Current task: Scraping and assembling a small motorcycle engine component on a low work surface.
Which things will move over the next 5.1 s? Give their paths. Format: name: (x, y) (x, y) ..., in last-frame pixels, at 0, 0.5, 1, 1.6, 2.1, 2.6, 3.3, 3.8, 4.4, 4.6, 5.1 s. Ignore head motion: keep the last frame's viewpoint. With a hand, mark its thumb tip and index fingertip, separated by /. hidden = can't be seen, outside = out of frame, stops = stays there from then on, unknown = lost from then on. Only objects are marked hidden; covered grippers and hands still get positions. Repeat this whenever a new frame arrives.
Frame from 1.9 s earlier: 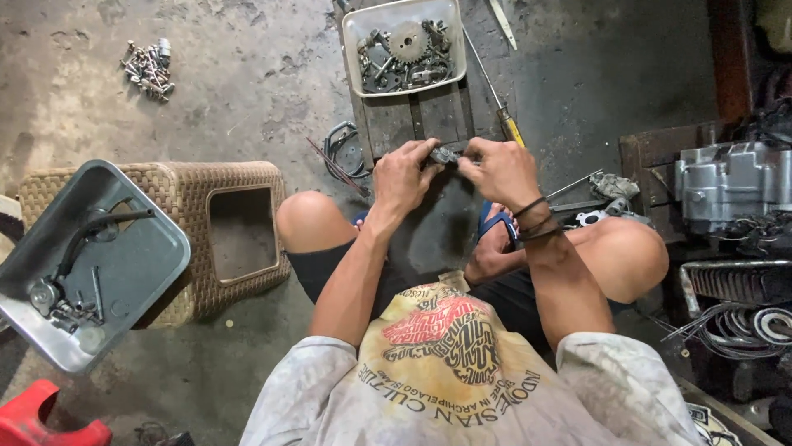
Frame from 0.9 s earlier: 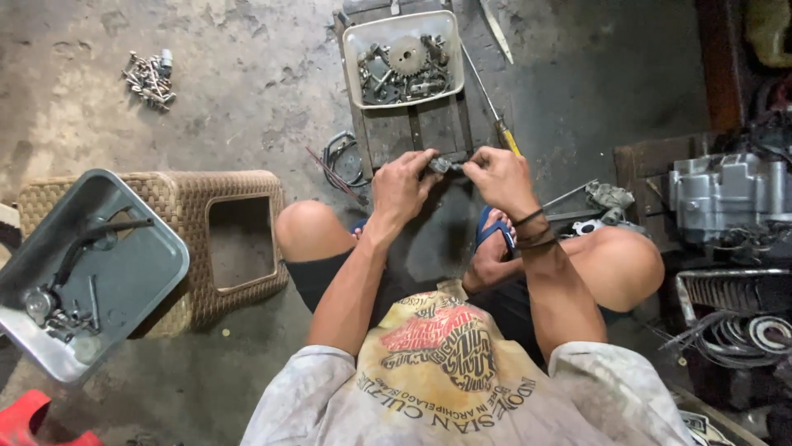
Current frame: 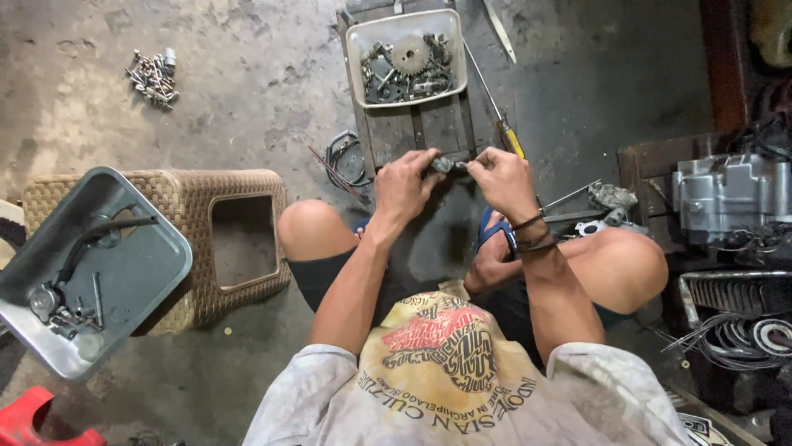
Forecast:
small silver flanged engine part: (443, 165) (445, 165) (435, 147) (445, 153) (415, 156) (414, 158) (428, 161) (426, 159) stops
small metal scraping tool: (465, 165) (466, 169) (537, 133) (526, 146) (525, 143) (495, 168) (477, 160) (465, 166) (464, 161) (474, 160) (477, 150)
left hand: (437, 176)/(437, 151) (438, 178)/(438, 152) (445, 166)/(427, 128) (449, 167)/(433, 135) (401, 155)/(429, 124) (389, 147)/(416, 139) (410, 144)/(436, 156) (405, 146)/(429, 149) (407, 143)/(429, 144) stops
right hand: (472, 166)/(475, 167) (467, 166)/(469, 164) (528, 128)/(536, 130) (516, 150)/(519, 138) (513, 142)/(521, 140) (489, 168)/(497, 166) (477, 160)/(475, 165) (459, 162)/(465, 164) (458, 160)/(465, 161) (465, 152)/(476, 155) (472, 150)/(481, 151)

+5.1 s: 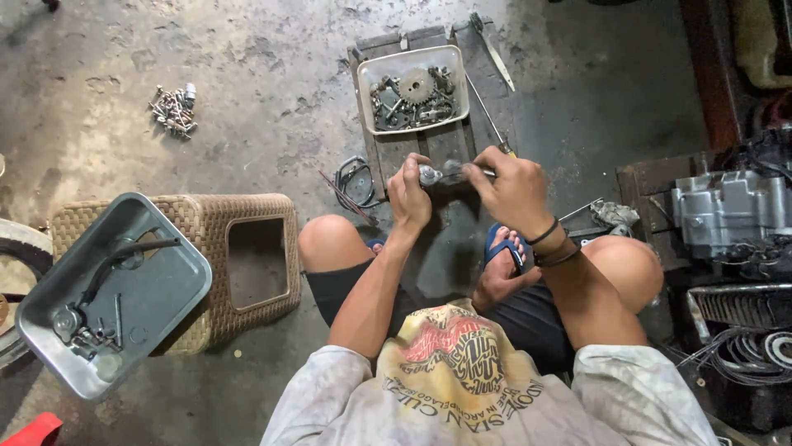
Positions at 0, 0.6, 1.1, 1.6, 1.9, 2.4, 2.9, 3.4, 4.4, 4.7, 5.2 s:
small silver flanged engine part: (428, 175) (428, 174) (433, 168) (442, 170) (449, 167) (468, 154) (461, 158) (459, 164) (458, 159) (460, 162) (468, 167)
small metal scraping tool: (475, 171) (479, 170) (478, 161) (472, 162) (478, 163) (494, 169) (490, 180) (519, 156) (517, 154) (498, 156) (495, 170)
left hand: (407, 163)/(431, 164) (411, 160)/(435, 162) (410, 150)/(439, 157) (424, 155)/(445, 149) (430, 157)/(455, 145) (393, 153)/(432, 120) (463, 181)/(452, 153) (448, 174)/(449, 160) (455, 173)/(446, 151) (456, 179)/(448, 153) (458, 184)/(450, 157)
right hand: (471, 170)/(479, 171) (472, 166)/(475, 172) (471, 163)/(468, 160) (456, 169)/(460, 159) (463, 172)/(468, 163) (485, 152)/(490, 145) (474, 167)/(479, 165) (506, 152)/(491, 151) (503, 146)/(490, 155) (480, 159)/(482, 147) (463, 185)/(467, 153)

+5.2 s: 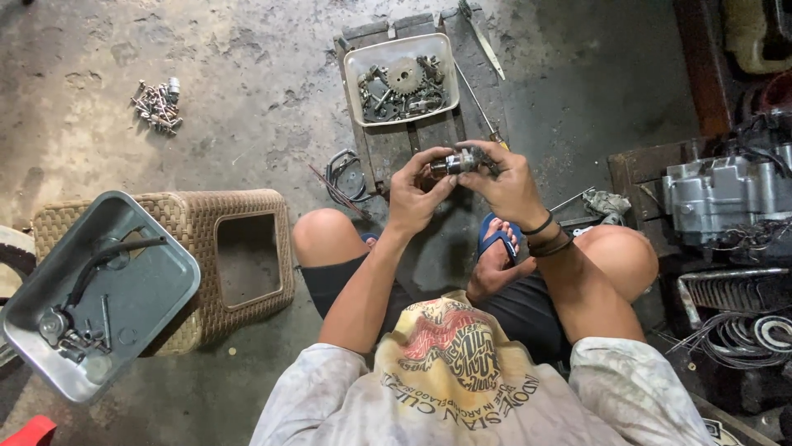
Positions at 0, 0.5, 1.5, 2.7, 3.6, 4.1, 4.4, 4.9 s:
left hand: (452, 180)/(444, 152) (457, 181)/(448, 154) (460, 179)/(448, 157) (447, 171)/(438, 146) (449, 172)/(435, 148) (450, 171)/(443, 153) (459, 192)/(435, 139) (465, 201)/(439, 153)
right hand: (457, 180)/(461, 148) (455, 182)/(459, 148) (480, 150)/(468, 181) (462, 155)/(473, 159) (462, 162)/(462, 151) (460, 169)/(467, 161) (468, 159)/(479, 160) (471, 163)/(482, 142)

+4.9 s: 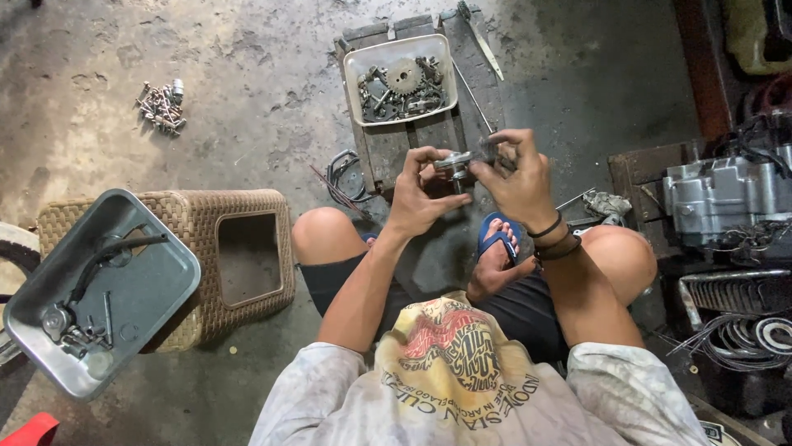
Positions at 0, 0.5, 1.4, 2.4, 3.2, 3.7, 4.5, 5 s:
small silver flanged engine part: (455, 166) (456, 164) (439, 157) (441, 158) (426, 158) (453, 168) (447, 169) (429, 181)
small metal scraping tool: (497, 156) (495, 169) (477, 155) (469, 161) (482, 154) (492, 156) (489, 154) (488, 167)
left hand: (468, 200)/(441, 152) (466, 195)/(444, 148) (456, 185)/(429, 142) (459, 189)/(429, 145) (446, 192)/(414, 145) (466, 208)/(441, 151) (468, 199)/(433, 154) (468, 184)/(441, 166)
right hand: (473, 162)/(485, 141) (484, 165)/(480, 161) (478, 159)/(478, 159) (469, 155)/(467, 152) (487, 157)/(485, 158) (489, 161)/(485, 155) (489, 157)/(483, 151) (472, 161)/(473, 154)

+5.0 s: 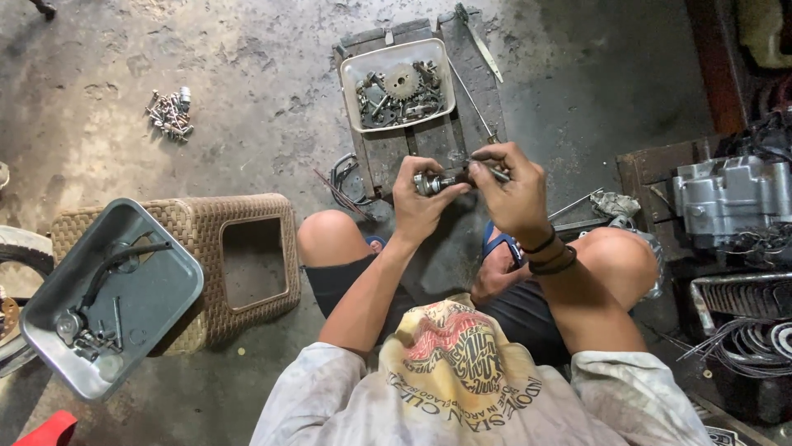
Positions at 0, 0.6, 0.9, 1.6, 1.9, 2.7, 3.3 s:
small silver flanged engine part: (429, 183) (437, 186) (438, 187) (447, 194) stops
small metal scraping tool: (488, 170) (469, 183) (469, 186) (480, 192) stops
left hand: (469, 187)/(442, 169) (462, 184)/(441, 176) (460, 190)/(436, 175) (466, 209)/(445, 183) (471, 214)/(447, 185) (472, 219)/(450, 185) (473, 221)/(451, 185)
right hand: (471, 164)/(472, 157) (455, 183)/(461, 179) (453, 186)/(460, 182) (461, 192)/(467, 188) (464, 191)/(469, 189) stops

